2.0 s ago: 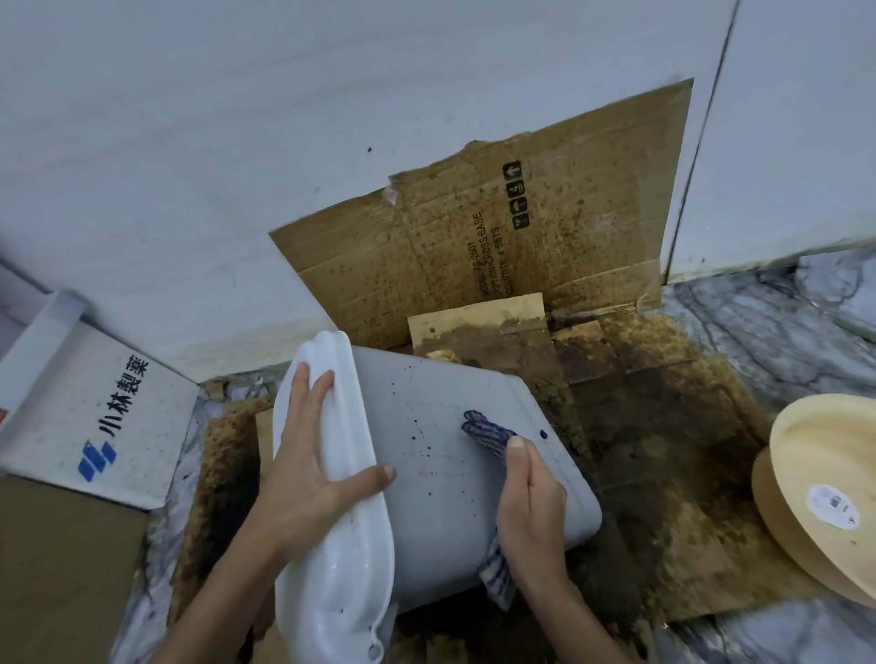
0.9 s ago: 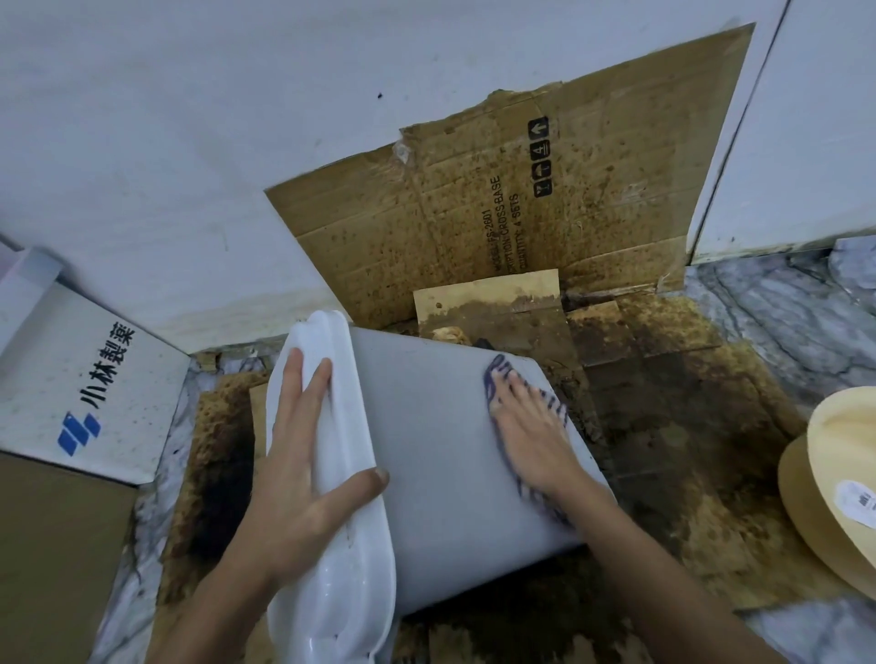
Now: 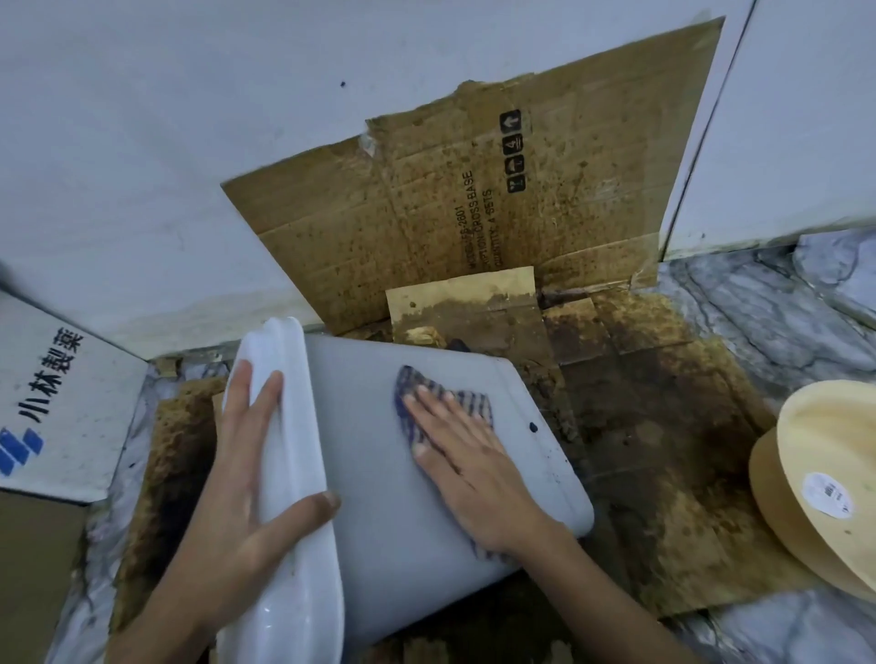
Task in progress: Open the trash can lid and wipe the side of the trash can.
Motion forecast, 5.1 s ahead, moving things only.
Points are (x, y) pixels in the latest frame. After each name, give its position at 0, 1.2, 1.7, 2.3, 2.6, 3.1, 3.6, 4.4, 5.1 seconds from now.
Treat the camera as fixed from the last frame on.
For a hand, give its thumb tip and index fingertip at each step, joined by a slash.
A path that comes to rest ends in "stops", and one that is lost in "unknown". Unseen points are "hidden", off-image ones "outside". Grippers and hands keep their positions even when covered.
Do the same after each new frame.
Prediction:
purple checked rag: (448, 431) (471, 478) (510, 493) (419, 485) (471, 436) (394, 549) (363, 575) (419, 555) (459, 436)
left hand: (335, 499)/(285, 369) (323, 518)/(287, 375) (329, 508)/(290, 374) (340, 474)/(288, 363) (328, 447)/(288, 361) (333, 420)/(302, 350) (333, 413)/(303, 344) (326, 412)/(297, 347) (308, 368)/(275, 348)
right hand: (420, 443)/(410, 394) (435, 499)/(421, 452) (471, 500)/(464, 448) (383, 516)/(358, 460) (446, 422)/(435, 389) (377, 570)/(338, 521) (353, 584)/(325, 549) (407, 582)/(381, 508) (439, 455)/(425, 411)

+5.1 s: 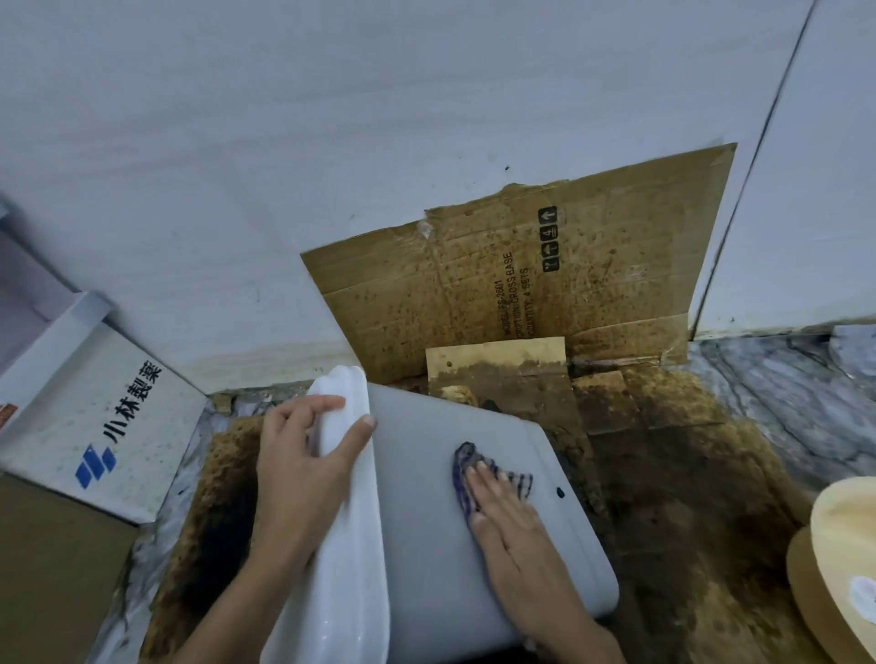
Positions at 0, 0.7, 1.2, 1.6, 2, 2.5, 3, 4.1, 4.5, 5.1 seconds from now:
gray pedal trash can with white lid: (431, 527) (408, 522) (422, 522) (436, 512) (434, 514) (435, 515) (446, 530) (451, 510) (447, 508) (434, 508)
purple checked rag: (490, 493) (485, 434) (503, 416) (517, 411) (511, 412) (531, 432) (541, 449) (529, 452) (478, 488) (505, 479)
left hand: (368, 418)/(342, 399) (359, 382)/(335, 370) (373, 383)/(354, 340) (430, 402)/(387, 343) (416, 415)/(357, 346) (394, 400)/(364, 332) (388, 409)/(383, 364) (423, 437)/(389, 362) (408, 424)/(391, 352) (378, 417)/(375, 369)
right hand: (471, 510)/(461, 467) (470, 448)/(465, 410) (494, 426)/(486, 382) (515, 418)/(504, 375) (513, 412)/(491, 381) (542, 440)/(515, 407) (558, 470)/(532, 431) (560, 447)/(531, 414) (480, 462)/(459, 404) (507, 471)/(487, 419)

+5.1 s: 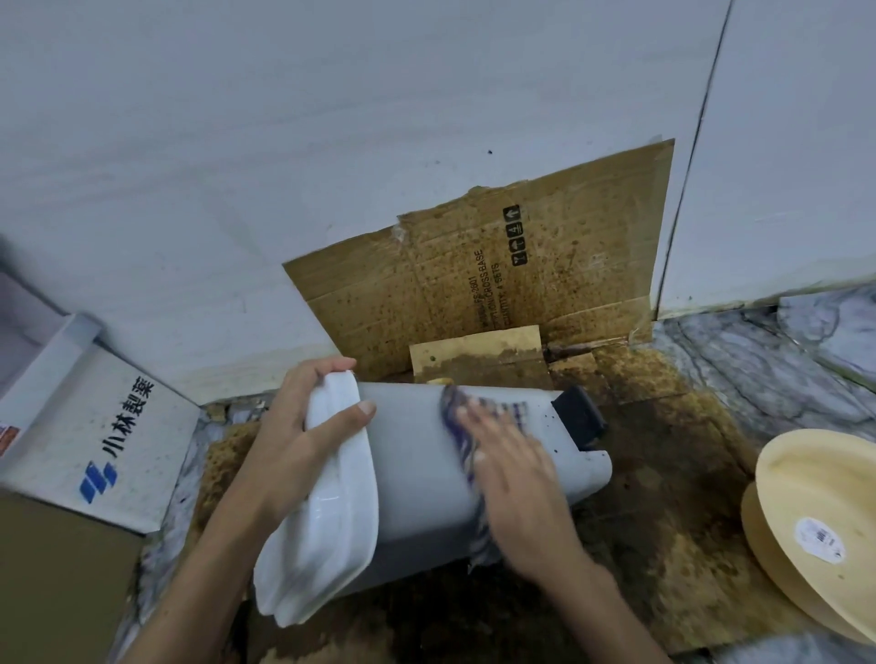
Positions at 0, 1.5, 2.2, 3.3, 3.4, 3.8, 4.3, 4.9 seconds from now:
gray pedal trash can with white lid: (418, 479) (409, 483) (413, 484) (393, 481) (392, 484) (399, 480) (412, 468) (406, 475)
purple checked rag: (479, 452) (529, 475) (466, 457) (386, 453) (440, 468) (421, 388) (479, 493) (397, 409)
left hand: (364, 405)/(358, 365) (338, 410)/(332, 373) (335, 404)/(333, 371) (329, 411)/(323, 375) (324, 412)/(318, 373) (344, 394)/(337, 365) (364, 372)/(356, 348) (339, 409)/(337, 356)
right hand: (481, 445)/(461, 402) (528, 479)/(533, 435) (456, 480)/(450, 437) (393, 482)/(366, 440) (443, 486)/(418, 447) (402, 401)/(400, 364) (473, 505)/(480, 448) (374, 354)/(372, 401)

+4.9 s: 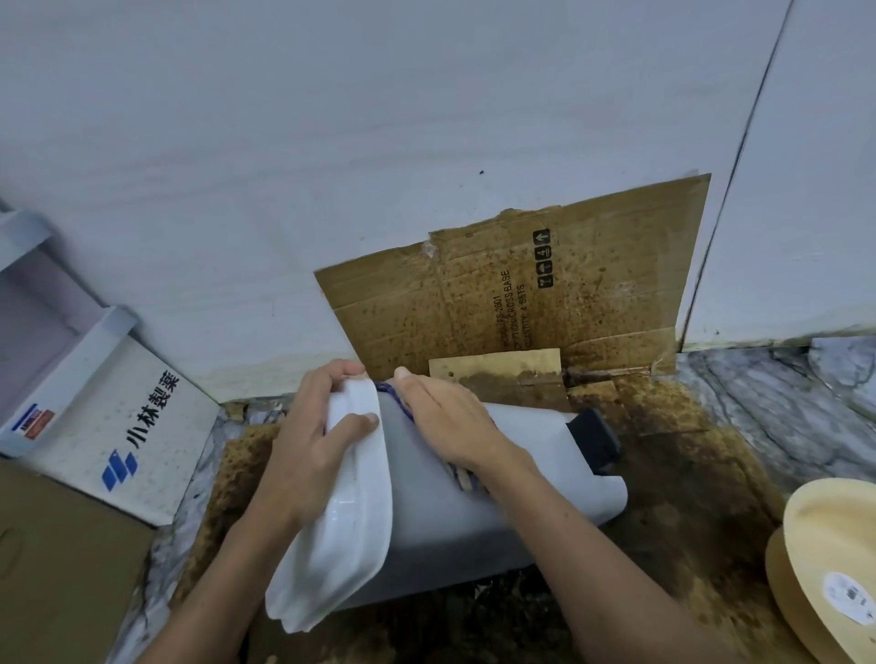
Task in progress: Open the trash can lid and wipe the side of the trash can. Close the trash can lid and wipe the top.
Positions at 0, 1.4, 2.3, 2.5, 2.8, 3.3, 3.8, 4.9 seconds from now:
gray pedal trash can with white lid: (431, 493) (520, 466) (504, 440) (503, 436) (493, 440) stops
purple checked rag: (422, 424) (620, 478) (600, 510) (590, 513) (575, 530) (579, 529) (487, 352) (484, 385)
left hand: (369, 421)/(369, 368) (457, 477)/(401, 368) (524, 500)/(461, 379) (509, 497)/(439, 363) (481, 513)/(424, 372) (494, 514)/(447, 372) (490, 508)/(441, 385) (470, 390)/(455, 345)
right hand: (404, 368)/(398, 415) (582, 365)/(532, 347) (569, 395)/(563, 368) (578, 388)/(567, 374) (574, 415)/(567, 395) (566, 415)/(555, 406) (493, 319)/(469, 313) (496, 383)/(503, 343)

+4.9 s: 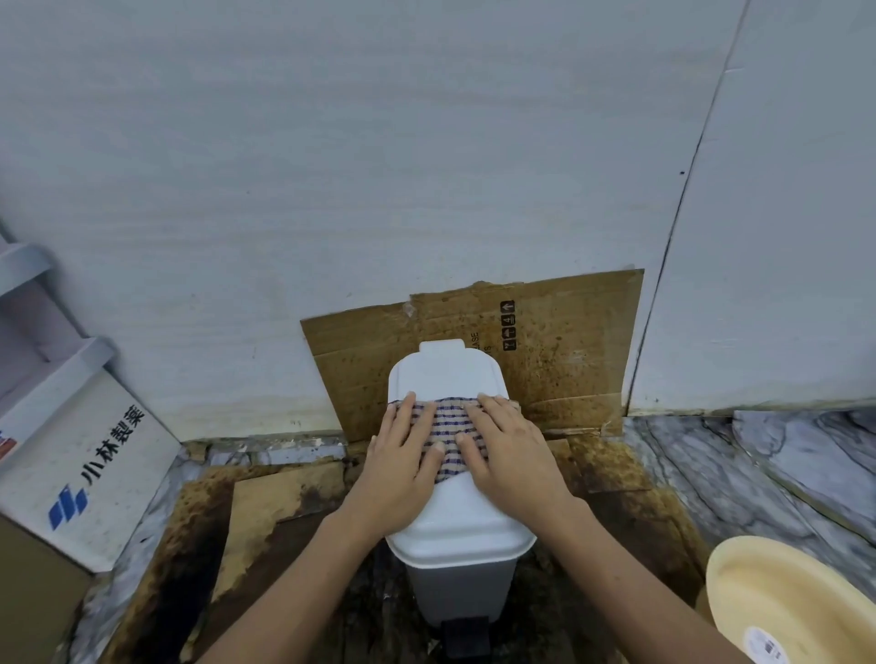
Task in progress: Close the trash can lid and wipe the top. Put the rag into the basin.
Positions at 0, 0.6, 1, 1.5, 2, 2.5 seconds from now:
purple checked rag: (450, 434) (461, 473) (645, 520) outside outside outside
left hand: (438, 438)/(427, 397) (439, 476)/(442, 427) (628, 522)/(627, 475) outside outside outside/(766, 652)
right hand: (461, 432)/(469, 398) (471, 475)/(477, 435) (662, 521)/(655, 479) outside outside outside

